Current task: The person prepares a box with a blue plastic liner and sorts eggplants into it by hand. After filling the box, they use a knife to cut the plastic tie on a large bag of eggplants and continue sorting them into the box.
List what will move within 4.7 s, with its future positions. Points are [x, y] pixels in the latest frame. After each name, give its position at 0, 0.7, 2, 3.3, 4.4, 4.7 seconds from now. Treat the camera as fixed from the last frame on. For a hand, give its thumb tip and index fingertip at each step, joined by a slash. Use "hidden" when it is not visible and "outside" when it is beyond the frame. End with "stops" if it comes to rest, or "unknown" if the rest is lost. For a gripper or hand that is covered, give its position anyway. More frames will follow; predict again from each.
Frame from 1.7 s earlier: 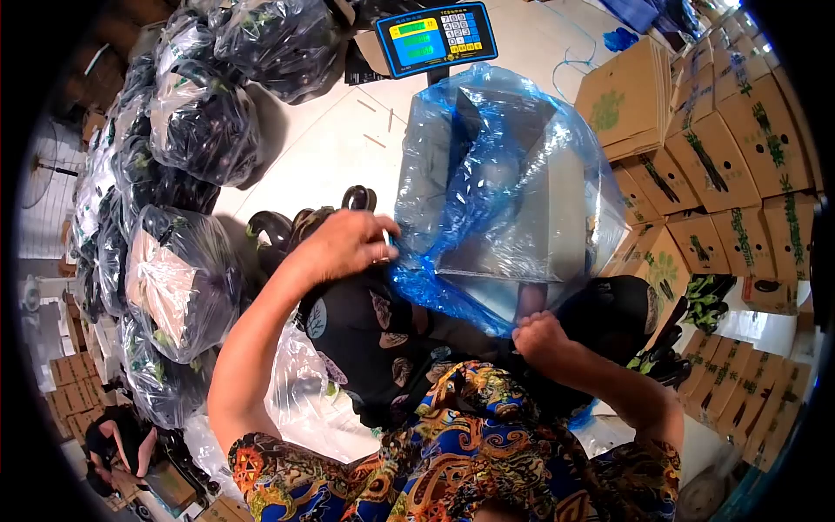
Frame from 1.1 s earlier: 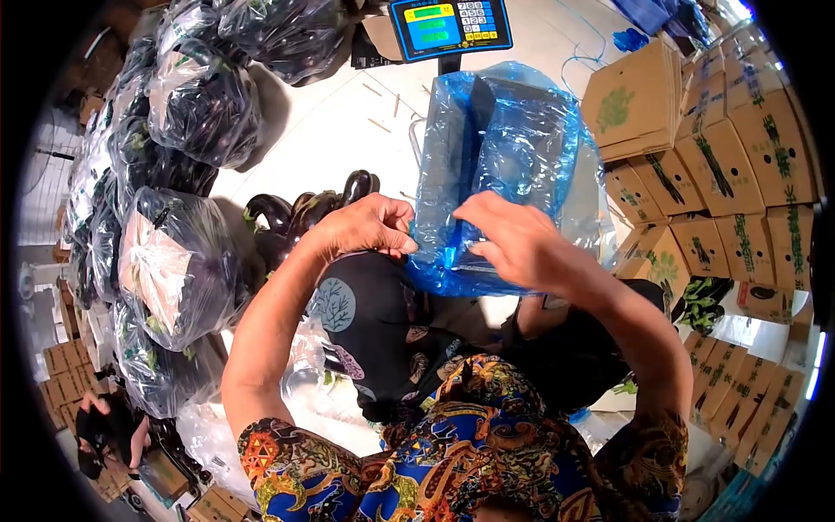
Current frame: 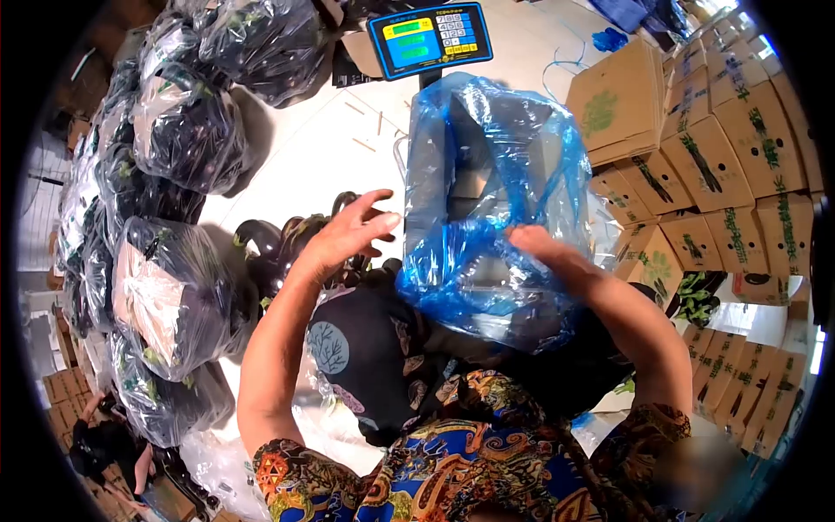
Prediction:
blue plastic liner: [493, 215] [507, 229] [506, 233] [490, 231] [497, 233] [500, 234]
open cardboard box: [493, 209] [495, 228] [497, 240] [487, 232] [500, 234] [500, 234]
left hand: [399, 215]/[392, 201] [412, 290]/[412, 286] [391, 221]/[386, 220] [398, 225]/[393, 206] [403, 255]/[383, 260] [400, 236]/[400, 228]
right hand: [506, 247]/[506, 246] [547, 230]/[562, 214] [459, 249]/[467, 219] [499, 256]/[500, 254] [483, 294]/[482, 297] [486, 272]/[484, 273]

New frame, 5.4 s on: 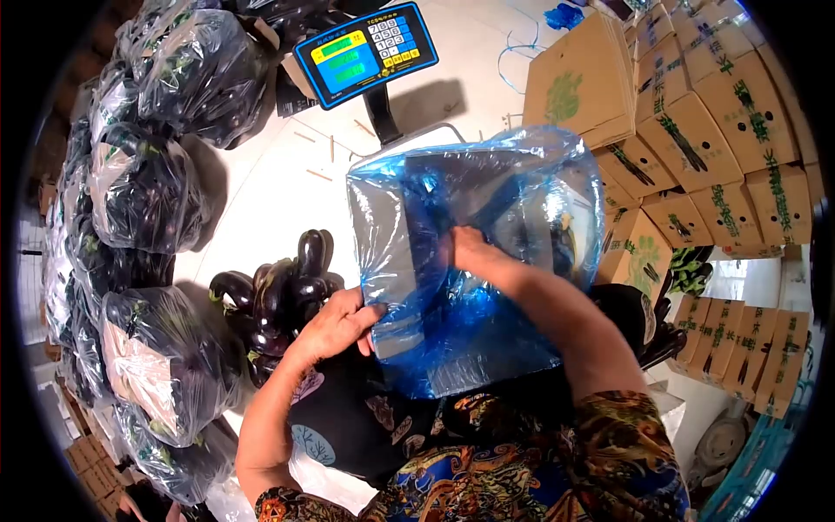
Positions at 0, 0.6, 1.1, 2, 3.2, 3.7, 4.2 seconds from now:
blue plastic liner: [470, 261] [456, 242] [487, 226] [458, 240] [594, 223] [594, 223] [480, 244]
open cardboard box: [470, 261] [457, 242] [485, 227] [454, 256] [522, 233] [522, 233] [462, 250]
plump eggplant: hidden hidden [334, 427] [299, 474] [420, 273] [475, 240] [472, 230]
left hand: [384, 308]/[380, 328] [365, 268]/[375, 252] [321, 433]/[325, 429] [298, 491]/[285, 446] [343, 226]/[442, 234] [451, 175]/[485, 202] [475, 212]/[455, 209]
right hand: [442, 245]/[446, 236] [446, 267]/[447, 262] [464, 273]/[464, 266] [478, 289]/[467, 273] [517, 272]/[530, 261] [546, 181]/[550, 148] [527, 196]/[539, 160]

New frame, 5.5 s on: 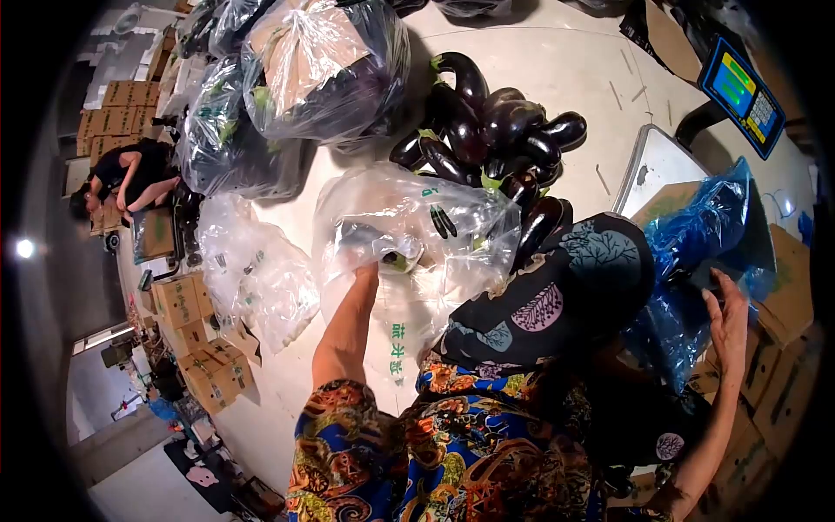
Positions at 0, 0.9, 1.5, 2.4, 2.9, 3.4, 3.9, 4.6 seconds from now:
clear plastic bag: [417, 248] [417, 248] [417, 248] [437, 249] [419, 187] [521, 149] [610, 135] [516, 175]
slender eggplant: [369, 243] [405, 307] [757, 283] [688, 282] hidden hidden hidden hidden
left hand: [375, 243]/[363, 240] [389, 341]/[383, 308] [414, 225]/[366, 167] [425, 284]/[432, 279] [326, 171]/[349, 168] [508, 56]/[525, 59] [529, 233]/[570, 142] [537, 144]/[547, 120]
right hand: [712, 290]/[718, 272] [666, 321]/[670, 291] [784, 283]/[758, 256] [691, 245]/[686, 241] [711, 252]/[712, 214] [522, 143]/[520, 93] [641, 99]/[626, 86] [707, 297]/[686, 272]

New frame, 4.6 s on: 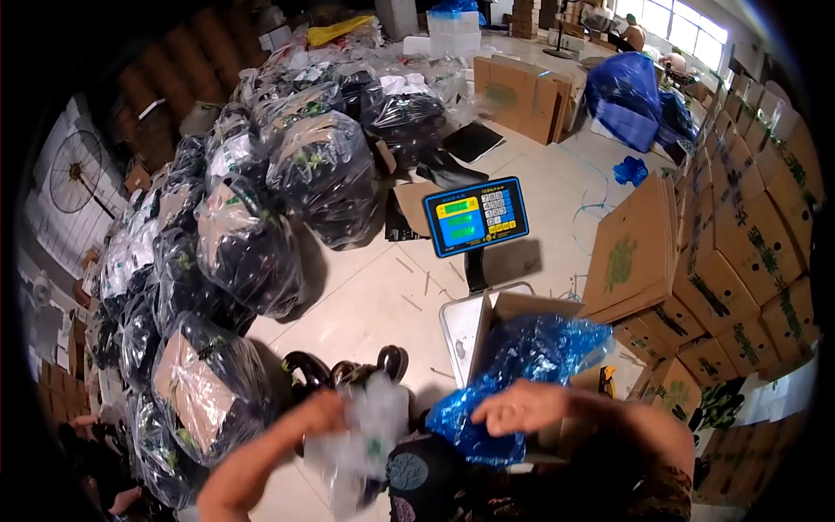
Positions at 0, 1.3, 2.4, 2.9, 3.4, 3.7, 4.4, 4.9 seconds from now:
blue plastic liner: [522, 372] [506, 370] [511, 384] [518, 371] [518, 368] [525, 375] [533, 392] [532, 389]
left hand: [353, 415]/[352, 392] [486, 279]/[490, 290] [431, 375]/[430, 372] [520, 434]/[528, 392] [519, 450]/[526, 442] [524, 449]/[532, 431] [502, 498]/[506, 488] [488, 435]/[490, 408]
right hand: [489, 430]/[475, 423] [573, 340]/[577, 328] [619, 326]/[621, 323] [553, 383]/[547, 382] [546, 367]/[532, 346] [573, 375]/[569, 372] [607, 431]/[604, 428] [582, 383]/[569, 380]

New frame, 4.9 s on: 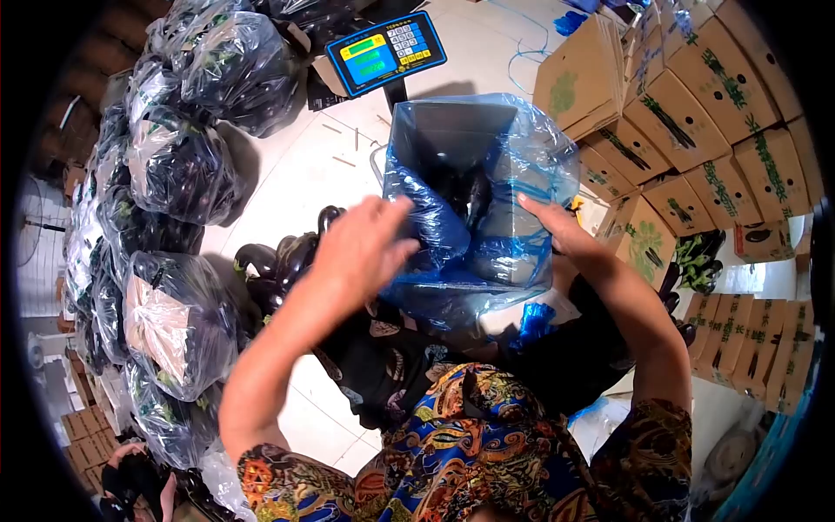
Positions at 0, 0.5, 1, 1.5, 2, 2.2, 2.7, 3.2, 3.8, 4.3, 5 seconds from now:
blue plastic liner: [476, 215] [461, 212] [449, 203] [465, 212] stops
open cardboard box: [470, 209] [458, 216] [453, 211] [455, 208] [464, 208] stops
long eggplant with green cap: hidden hidden [297, 255] [297, 255] [294, 252] [292, 255] [290, 231] [354, 183] [420, 141] [483, 211] [496, 204]
left hand: [413, 251]/[408, 214] [396, 242]/[401, 242] [391, 236]/[397, 232] [392, 236]/[399, 228] [306, 268]/[281, 249] [293, 268]/[277, 263] [252, 258]/[295, 237] [294, 194]/[362, 188] [378, 175]/[420, 198] [338, 247]/[347, 242] [279, 294]/[254, 294]
right hand: [527, 194]/[515, 197] [529, 200]/[548, 227] [476, 211]/[484, 203] [470, 263]/[469, 258] [455, 248]/[455, 254] [451, 249]/[452, 256] [434, 203]/[427, 196] [377, 173]/[364, 137] [414, 123]/[415, 104] [470, 209]/[483, 160] [481, 217]/[487, 175]

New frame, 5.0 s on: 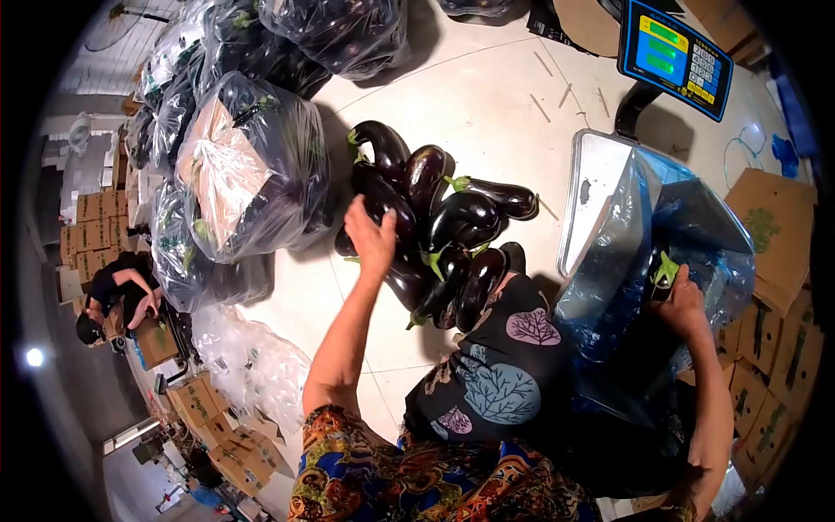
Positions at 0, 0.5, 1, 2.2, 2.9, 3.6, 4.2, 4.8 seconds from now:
large tapered eggplant: [384, 200] [376, 213] [540, 184] [617, 291] [616, 292] [655, 329] [675, 351] [636, 258]
left hand: [395, 214]/[365, 197] [346, 214]/[371, 199] [466, 159]/[559, 173] [623, 264]/[636, 226] [621, 251]/[626, 234] [619, 249]/[628, 226] [664, 361]/[671, 216] [673, 237]/[631, 133]
right hand: [649, 303]/[679, 266] [640, 298]/[672, 253] [681, 253]/[677, 212] [619, 260]/[635, 249] [605, 295]/[639, 259] [655, 358]/[654, 322] [647, 423]/[690, 314] [630, 353]/[660, 211]

